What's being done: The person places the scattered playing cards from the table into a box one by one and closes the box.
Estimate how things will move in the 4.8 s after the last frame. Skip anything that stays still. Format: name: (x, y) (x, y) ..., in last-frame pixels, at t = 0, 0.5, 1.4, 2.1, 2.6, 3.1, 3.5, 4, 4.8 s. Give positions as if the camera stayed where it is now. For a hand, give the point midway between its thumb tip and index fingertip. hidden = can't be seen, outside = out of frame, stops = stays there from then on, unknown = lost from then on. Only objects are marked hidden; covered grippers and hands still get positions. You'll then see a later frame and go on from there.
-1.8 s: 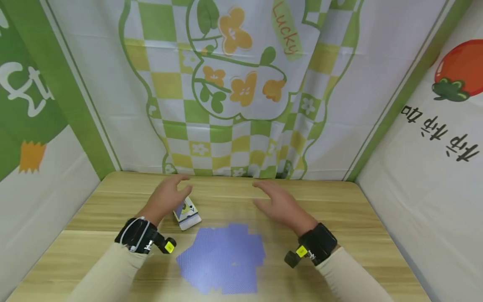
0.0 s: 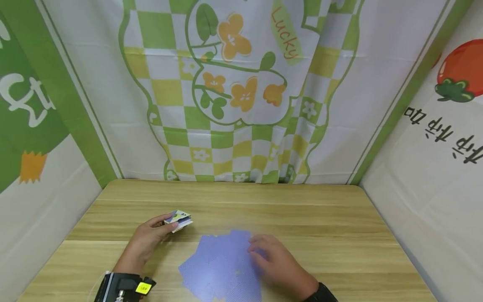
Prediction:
playing card box: (178, 220) (174, 224) (170, 229) (188, 222) (195, 212) stops
left hand: (170, 216) (166, 221) (162, 227) (178, 225) (186, 215) stops
right hand: (244, 250) (244, 252) (244, 253) (240, 251) (230, 247) (232, 249) (234, 247) (239, 248) (240, 250)

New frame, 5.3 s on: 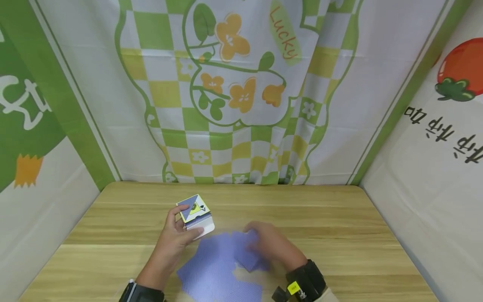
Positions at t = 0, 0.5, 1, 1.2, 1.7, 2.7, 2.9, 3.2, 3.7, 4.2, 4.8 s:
playing card box: (195, 212) (197, 213) (198, 211) (198, 210) (196, 209) (205, 212) (211, 215) (213, 216) (197, 209) (192, 208) (193, 208)
blue-backed playing card: (246, 249) (238, 230) (219, 237) (219, 235) (216, 234) (214, 228) (214, 226) hidden hidden hidden hidden
left hand: (189, 216) (192, 217) (193, 217) (193, 217) (191, 216) (201, 221) (207, 222) (209, 223) (193, 215) (189, 213) (189, 213)
right hand: (238, 236) (234, 224) (220, 227) (218, 226) (217, 227) (214, 221) (220, 215) (222, 213) (226, 221) (212, 245) (204, 262)

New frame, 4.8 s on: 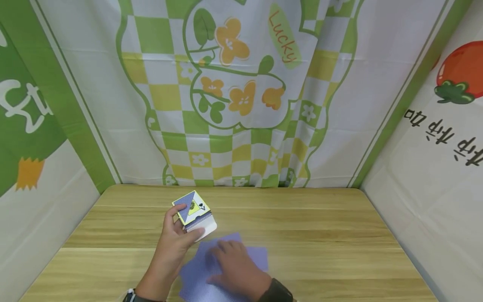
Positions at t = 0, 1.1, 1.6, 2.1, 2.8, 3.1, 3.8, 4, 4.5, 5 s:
playing card box: (192, 211) (195, 211) (196, 212) (197, 212) (197, 212) (197, 212) (198, 213) (199, 213) (200, 213) (203, 213)
blue-backed playing card: hidden hidden hidden hidden (213, 273) (209, 280) (222, 272) (222, 261) (222, 248) (219, 243)
left hand: (189, 216) (191, 217) (192, 217) (192, 218) (193, 218) (192, 218) (193, 218) (194, 219) (196, 220) (197, 223)
right hand: (203, 265) (205, 261) (201, 260) (210, 263) (211, 271) (207, 278) (217, 267) (216, 254) (215, 240) (215, 236)

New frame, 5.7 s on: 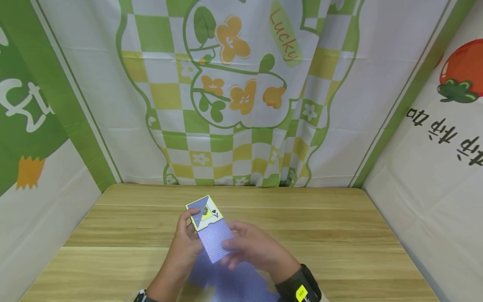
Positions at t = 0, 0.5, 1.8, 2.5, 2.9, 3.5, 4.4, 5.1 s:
right hand: (214, 236) (211, 237) (226, 225) (227, 252) (224, 263) (222, 263) (220, 261) (216, 264)

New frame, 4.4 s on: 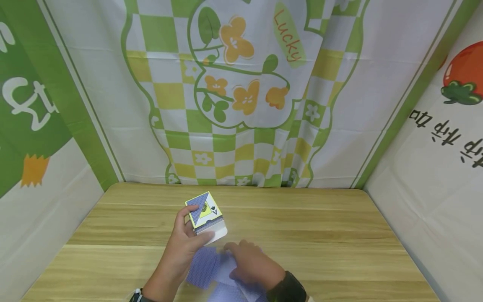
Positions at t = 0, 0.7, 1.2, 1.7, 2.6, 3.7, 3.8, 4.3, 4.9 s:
blue-backed playing card: (230, 268) (225, 267) (222, 256) (233, 240) (245, 225) (222, 243) (223, 242) (221, 245) (218, 238)
right hand: (222, 261) (218, 264) (222, 249) (226, 231) (236, 216) (214, 244) (214, 242) (214, 244) (212, 240)

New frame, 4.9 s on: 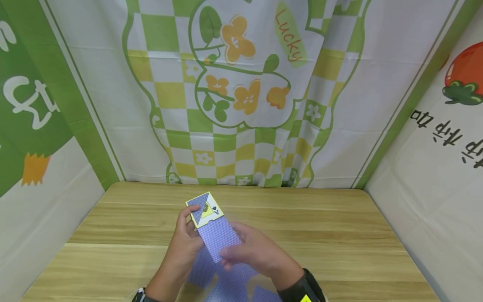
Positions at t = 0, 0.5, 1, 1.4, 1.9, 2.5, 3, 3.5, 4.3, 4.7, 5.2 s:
left hand: (199, 219) (199, 221) (208, 222) (207, 221) (202, 218) stops
right hand: (212, 239) (212, 241) (225, 231) (232, 222) (225, 248) (211, 265) (210, 278) (211, 267) (210, 277) (208, 273) (208, 271)

